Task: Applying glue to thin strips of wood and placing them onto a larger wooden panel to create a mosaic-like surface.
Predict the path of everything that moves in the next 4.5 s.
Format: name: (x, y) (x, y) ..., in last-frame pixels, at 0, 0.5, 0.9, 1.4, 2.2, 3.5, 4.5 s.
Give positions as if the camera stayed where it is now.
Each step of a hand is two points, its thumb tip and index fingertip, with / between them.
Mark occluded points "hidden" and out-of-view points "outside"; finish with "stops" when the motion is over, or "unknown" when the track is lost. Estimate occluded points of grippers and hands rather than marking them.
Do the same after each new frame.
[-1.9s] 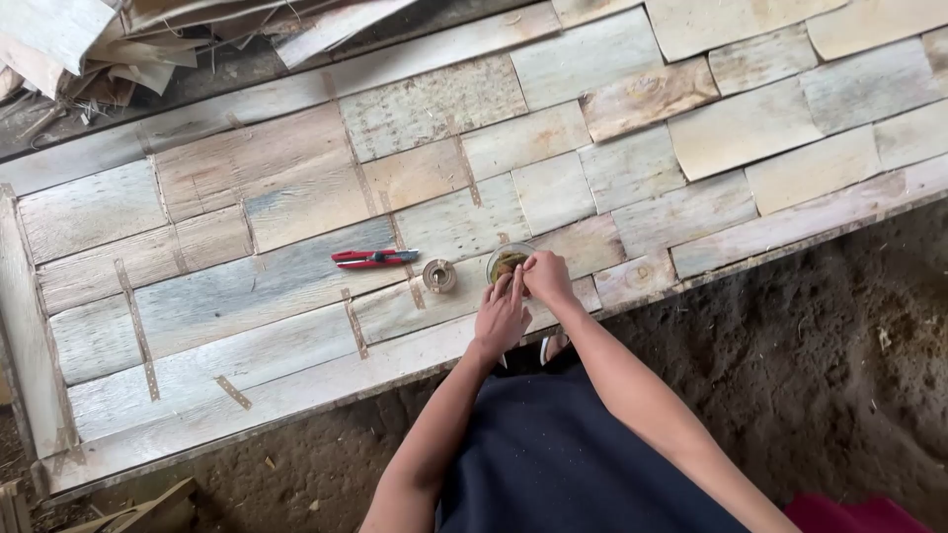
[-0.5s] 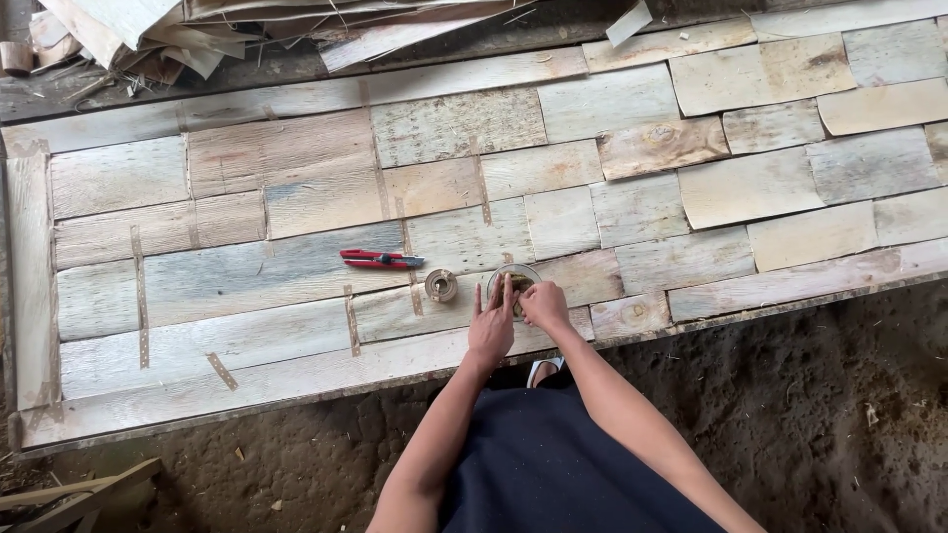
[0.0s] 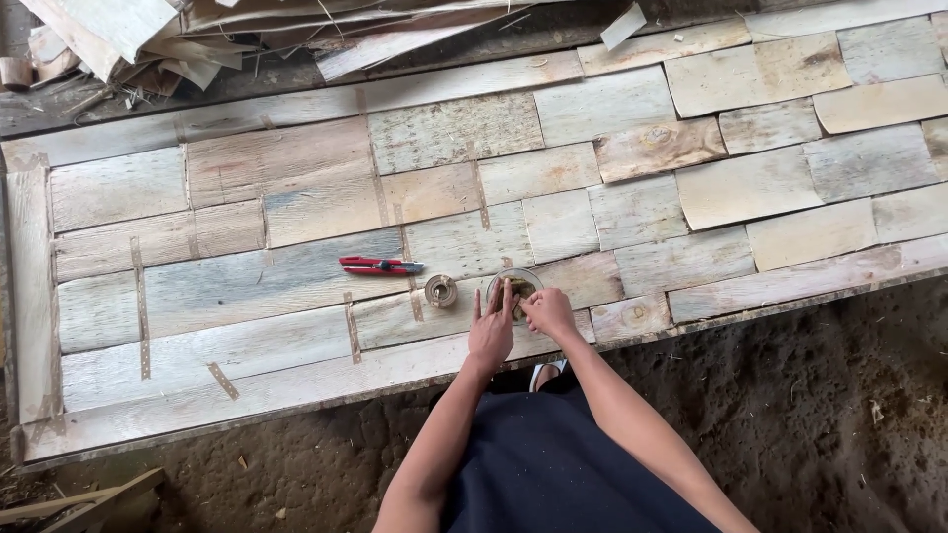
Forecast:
short perforated tape strip: (517, 293) (529, 289) (585, 284) (606, 307) (604, 314) (595, 332) (598, 331)
left hand: (503, 332)/(509, 281) (502, 329)/(512, 280) (501, 317)/(513, 312) (556, 345)/(567, 334) (589, 360)/(602, 338) (588, 367)/(606, 344) (589, 371)/(606, 344)
right hand: (522, 306)/(524, 313) (544, 294)/(544, 297) (600, 291)/(595, 293) (621, 310)/(618, 315) (616, 323)/(614, 318) (603, 329)/(603, 326) (606, 329)/(610, 327)

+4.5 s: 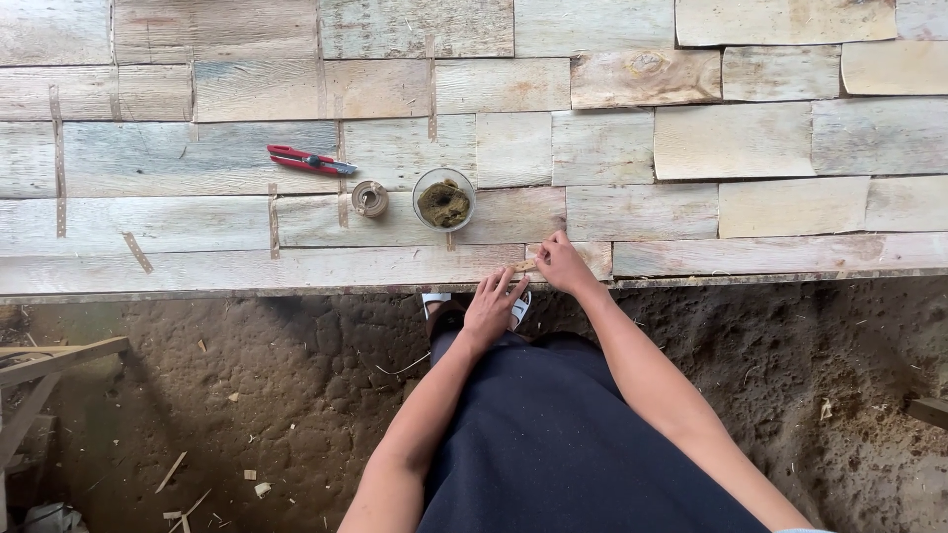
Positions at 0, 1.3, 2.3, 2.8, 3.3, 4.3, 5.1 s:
left hand: (506, 304)/(528, 279) (509, 305)/(521, 269) (509, 303)/(521, 270) (506, 305)/(522, 272) (507, 300)/(522, 271) (377, 201)/(373, 204) (372, 215)/(374, 175)
right hand: (534, 264)/(540, 263) (536, 265)/(551, 257) (547, 286)/(528, 265) (546, 288)/(525, 265) (543, 287)/(525, 265) (517, 253)/(520, 258) (451, 213)/(467, 210)

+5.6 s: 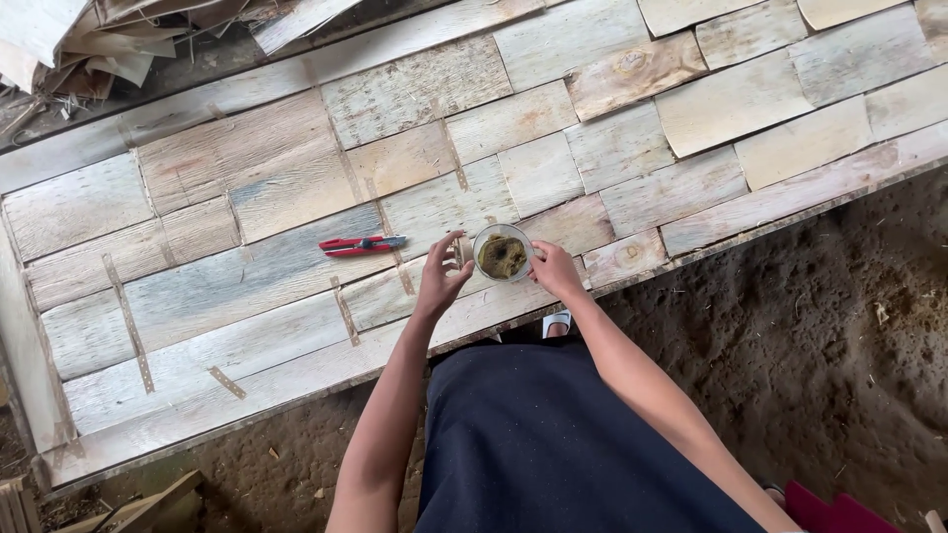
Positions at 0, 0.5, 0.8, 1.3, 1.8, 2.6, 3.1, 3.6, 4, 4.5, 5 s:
roll of brown paper tape: (456, 255) (473, 259) (482, 264) (483, 269) stops
left hand: (473, 264)/(459, 230) (480, 264)/(473, 234) (487, 266)/(483, 239) (499, 290)/(487, 243) (498, 284)/(486, 255) (492, 268)/(488, 257) stops
right hand: (532, 260)/(529, 248) (502, 249)/(498, 235) (479, 280)/(483, 239) (486, 279)/(491, 251) (496, 271)/(496, 251) stops

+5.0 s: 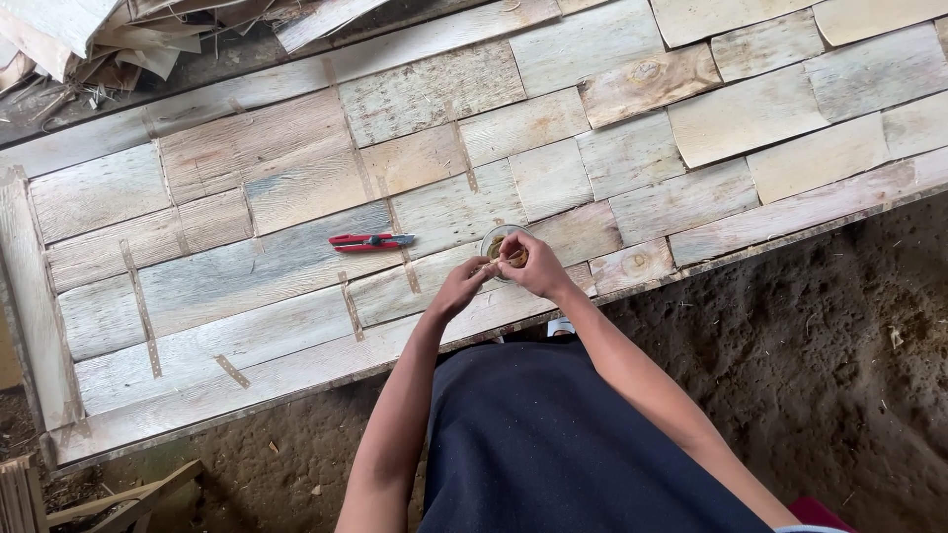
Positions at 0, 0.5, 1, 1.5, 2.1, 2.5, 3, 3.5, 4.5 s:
roll of brown paper tape: (481, 271) (482, 269) (482, 268) (481, 269) (477, 274) (469, 266) (438, 271) stops
left hand: (498, 265)/(497, 260) (498, 265)/(496, 260) (497, 264)/(496, 259) (494, 263)/(493, 258) (488, 262)/(498, 271) (462, 251)/(479, 259) (455, 281)/(437, 254) (495, 256)/(490, 244) (496, 262)/(503, 251)
right hand: (498, 269)/(499, 253) (499, 268)/(499, 254) (496, 270)/(495, 253) (495, 267)/(494, 249) (486, 263)/(496, 253) (502, 248)/(518, 241) (513, 246)/(527, 239) (506, 256)/(510, 243) (517, 257)/(519, 257)

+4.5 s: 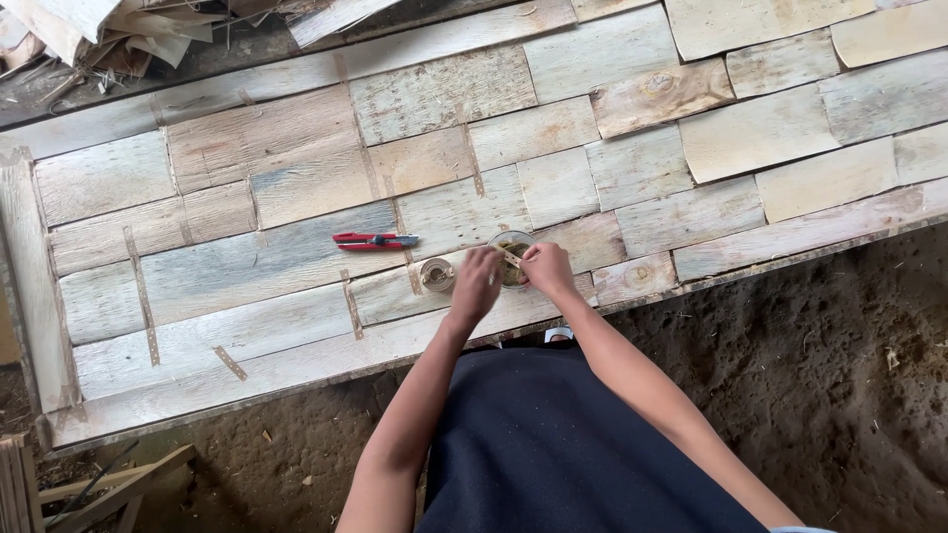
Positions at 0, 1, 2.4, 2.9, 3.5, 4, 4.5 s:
short perforated tape strip: (510, 256) (512, 259) (511, 259) (517, 267) (557, 252) (593, 275) (592, 282)
left hand: (498, 267)/(506, 257) (512, 291)/(511, 252) (514, 297)/(506, 244) (507, 298)/(505, 248) (519, 299)/(515, 253) (552, 314)/(558, 297) (573, 323)/(579, 299)
right hand: (519, 262)/(521, 263) (516, 265)/(516, 278) (519, 269)/(517, 275) (521, 273)/(523, 280) (569, 263)/(566, 266) (605, 277)/(604, 279) (605, 280)/(602, 282)

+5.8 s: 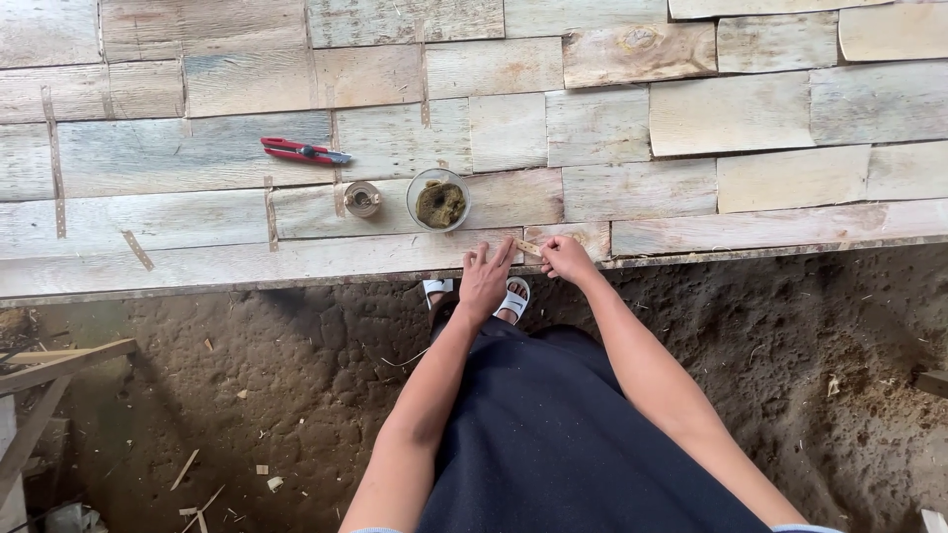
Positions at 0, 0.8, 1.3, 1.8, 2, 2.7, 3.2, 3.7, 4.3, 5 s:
left hand: (493, 279)/(514, 245) (511, 283)/(527, 247) (505, 281)/(526, 248) (505, 279)/(528, 249) (513, 282)/(528, 247) (501, 282)/(522, 249) (500, 288)/(518, 251) (506, 287)/(517, 253) (443, 270)/(423, 278) (363, 228)/(365, 183)
right hand: (542, 254)/(540, 253) (534, 251)/(539, 257) (533, 251)/(540, 257) (539, 255)/(541, 250) (545, 266)/(533, 251) (534, 269)/(526, 246) (530, 270)/(524, 245) (527, 262)/(526, 250) (509, 243)/(510, 244) (459, 210)/(465, 204)

